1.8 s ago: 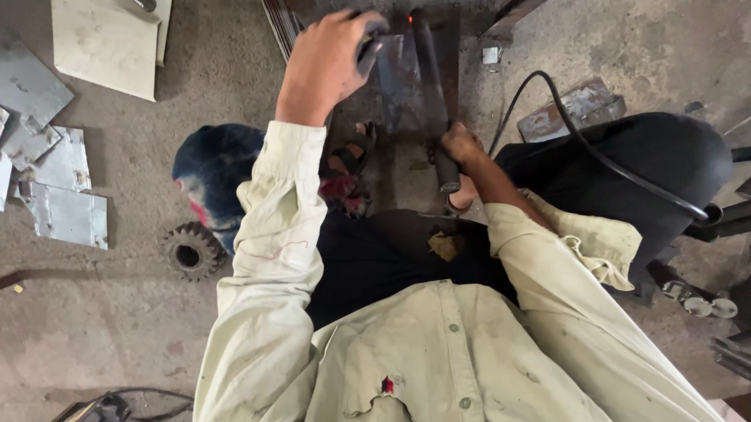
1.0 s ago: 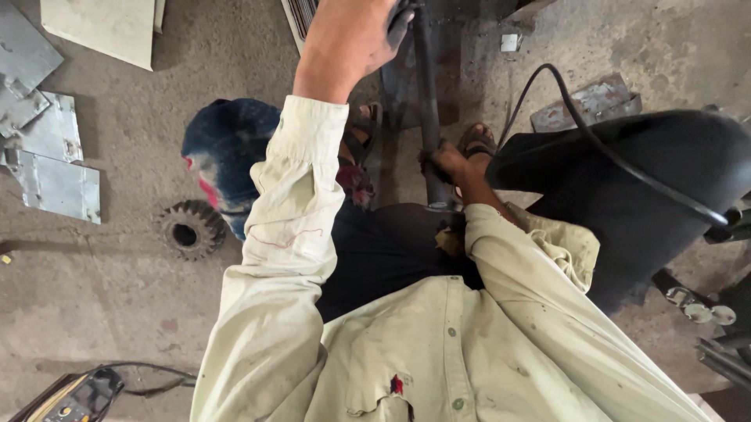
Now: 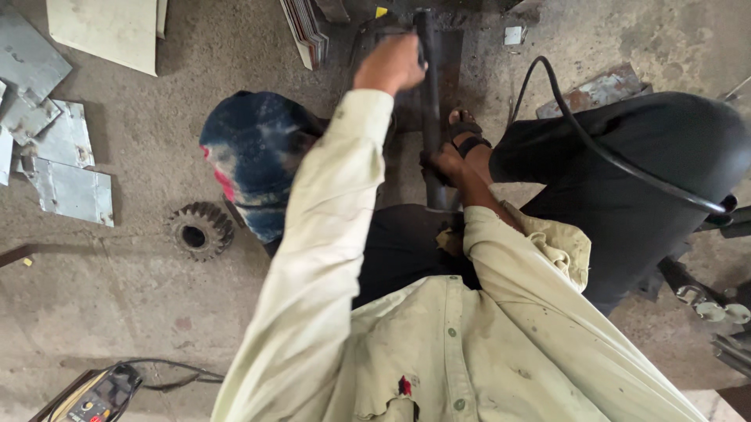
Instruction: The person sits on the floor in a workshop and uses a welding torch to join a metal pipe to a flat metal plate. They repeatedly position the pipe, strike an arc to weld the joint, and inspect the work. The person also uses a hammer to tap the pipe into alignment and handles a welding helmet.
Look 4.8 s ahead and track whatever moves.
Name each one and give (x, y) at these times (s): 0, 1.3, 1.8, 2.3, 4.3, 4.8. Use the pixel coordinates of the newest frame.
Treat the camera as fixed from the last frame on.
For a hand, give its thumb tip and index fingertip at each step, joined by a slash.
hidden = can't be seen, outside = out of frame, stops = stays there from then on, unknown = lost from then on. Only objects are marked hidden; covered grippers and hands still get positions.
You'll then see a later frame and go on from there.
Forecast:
metal pipe with attached flat plate: (431, 105) (438, 96) (439, 103) (444, 97) (448, 124) (454, 118)
left hand: (424, 69)/(413, 57) (448, 18)/(421, 18) unknown
right hand: (424, 154)/(427, 154) (432, 129)/(426, 130) (434, 130)/(426, 137) (437, 130)/(432, 136) (439, 138)/(431, 143) (452, 125)/(442, 129)

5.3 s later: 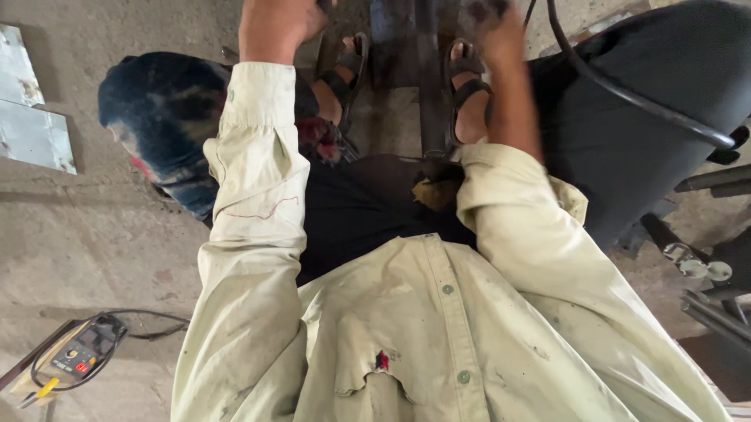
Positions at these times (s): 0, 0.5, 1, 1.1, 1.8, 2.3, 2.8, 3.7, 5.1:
metal pipe with attached flat plate: (427, 53) (427, 53) (427, 53) (427, 53) (427, 53) (427, 53) (384, 62) (400, 136) hidden
left hand: (320, 10)/outside (328, 16)/outside (343, 0)/outside (336, 6)/outside (357, 38)/(349, 20) (363, 36)/(350, 18) (367, 32)/(351, 20) (432, 108)/(421, 87) unknown
right hand: (488, 15)/(494, 4) (539, 5)/(545, 3) (500, 17)/(514, 6) (504, 11)/(519, 2) (439, 37)/(451, 26) (427, 68)/(436, 64) (395, 118)/(423, 93) (447, 36)/(422, 46) unknown

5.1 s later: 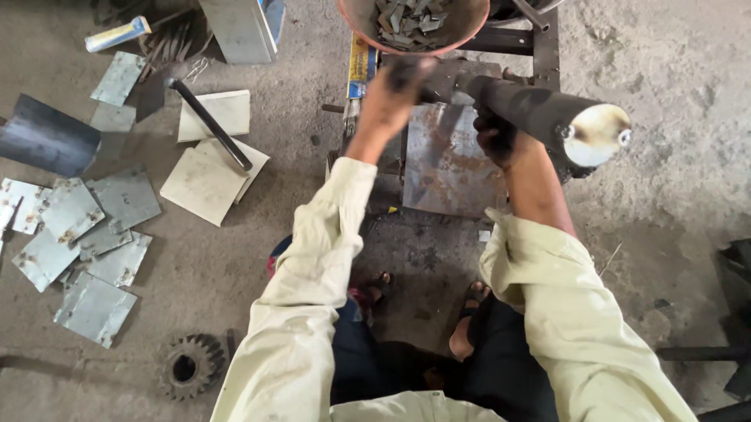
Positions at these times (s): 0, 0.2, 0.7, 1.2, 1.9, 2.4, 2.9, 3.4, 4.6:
metal pipe with attached flat plate: (499, 123) (502, 118) (488, 101) stops
welding electrode holder with black cable: (635, 356) (635, 356) (635, 356) (635, 356) (635, 356) (628, 342) (683, 305) (631, 225) (614, 224)
small flat metal piece: hidden (382, 110) (388, 109) (401, 153) (390, 165) (412, 170) (406, 166) (427, 137) (451, 84)
left hand: (425, 73)/(424, 72) (385, 114)/(373, 103) (386, 112)/(376, 111) (399, 161)/(394, 158) (402, 156)/(399, 151) (424, 169)/(416, 169) (419, 163)/(412, 157) (430, 150)/(421, 138) (459, 103)/(452, 105)
right hand: (506, 87)/(491, 92) (513, 86)/(495, 94) (495, 196)/(513, 180) (501, 196)/(512, 183) (648, 279)/(654, 274) (624, 331)/(583, 332) (694, 296)/(682, 292) (663, 235)/(620, 222) (616, 223)/(610, 215)

